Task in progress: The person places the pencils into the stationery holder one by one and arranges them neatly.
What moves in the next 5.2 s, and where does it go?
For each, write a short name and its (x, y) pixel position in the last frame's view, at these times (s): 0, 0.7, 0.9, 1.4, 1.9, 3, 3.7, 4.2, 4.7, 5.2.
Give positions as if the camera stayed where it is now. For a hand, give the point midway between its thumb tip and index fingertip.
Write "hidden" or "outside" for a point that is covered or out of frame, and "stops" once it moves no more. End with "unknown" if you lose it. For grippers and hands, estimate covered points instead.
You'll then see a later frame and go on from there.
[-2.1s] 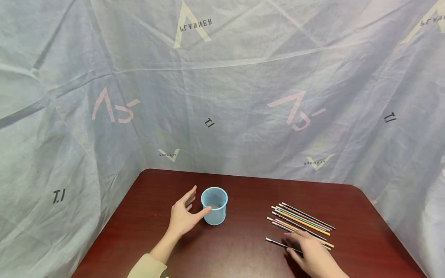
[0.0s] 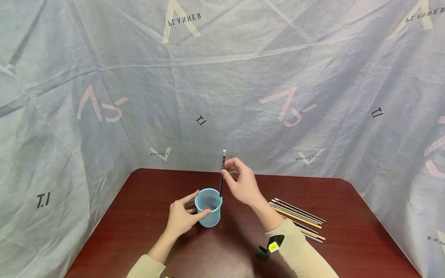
black pencil: (222, 175) (204, 190) (202, 192) stops
dark green pencil: (307, 236) (307, 236) (307, 236) (307, 236) (307, 236) (307, 236) (307, 236) (307, 236) (307, 236) (288, 227)
right hand: (225, 170) (204, 185) (203, 186) (202, 188) (201, 188) (226, 177) (267, 188) (287, 211) (286, 223) (285, 227)

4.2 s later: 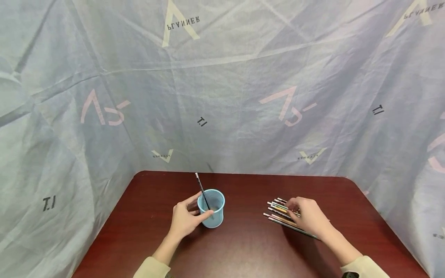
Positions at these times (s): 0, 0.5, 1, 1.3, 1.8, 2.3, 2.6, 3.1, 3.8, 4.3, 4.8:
dark green pencil: (296, 229) (296, 229) (290, 227) (289, 228) (284, 230) (290, 230) (291, 230) (292, 230) (280, 204) (246, 177) (222, 171)
right hand: (290, 210) (289, 223) (288, 227) (288, 227) (286, 229) (287, 227) (287, 227) (287, 228) (276, 199) (245, 170) (225, 164)

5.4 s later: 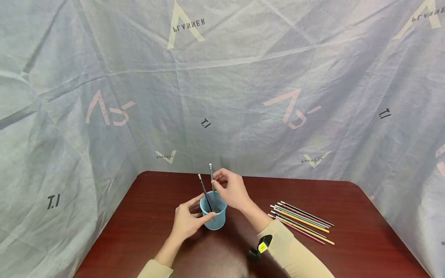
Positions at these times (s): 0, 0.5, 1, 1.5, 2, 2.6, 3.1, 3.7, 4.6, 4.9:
dark green pencil: (213, 188) (211, 193) (209, 196) stops
right hand: (214, 180) (211, 187) (210, 190) (209, 189) (224, 182) (254, 182) (277, 195) (288, 214) (288, 227) (289, 228)

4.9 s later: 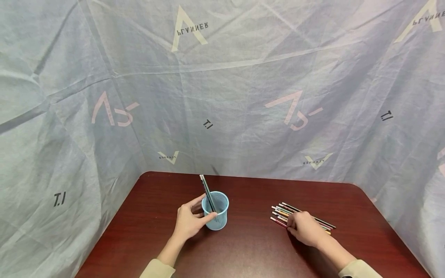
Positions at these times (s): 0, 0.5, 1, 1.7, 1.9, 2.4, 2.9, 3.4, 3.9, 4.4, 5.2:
dark red pencil: (297, 232) (292, 222) (287, 204) (265, 184) (260, 180) (249, 179) (231, 179) (221, 187) (216, 192) (213, 194) (213, 196)
right hand: (290, 229) (287, 215) (283, 198) (267, 180) (262, 176) (252, 173) (235, 175) (225, 182) (218, 188) (214, 190) (235, 180)

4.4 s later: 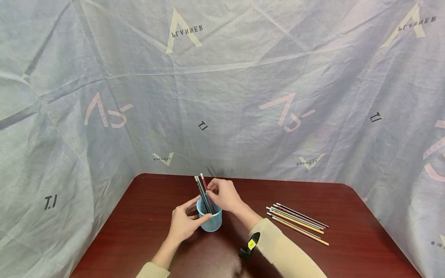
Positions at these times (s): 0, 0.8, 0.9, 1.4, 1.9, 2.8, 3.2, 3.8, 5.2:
orange-yellow pencil: (300, 230) (300, 230) (300, 230) (300, 230) (300, 230) (296, 231) (298, 234) (296, 226) (256, 181)
right hand: (209, 191) (230, 181) (236, 181) (258, 184) (276, 196) (288, 225) (288, 227) (287, 214) (257, 171)

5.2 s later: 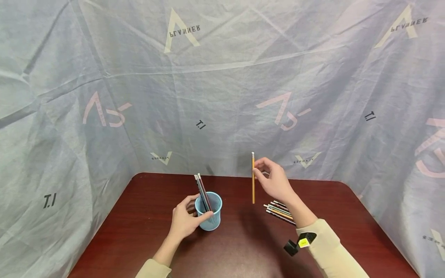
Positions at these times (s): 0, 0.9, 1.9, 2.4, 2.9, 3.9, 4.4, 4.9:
orange-yellow pencil: (253, 178) (222, 176) (211, 192) (209, 194) stops
right hand: (254, 169) (227, 168) (211, 184) (209, 186) (218, 180) (263, 175) (280, 186) (287, 195)

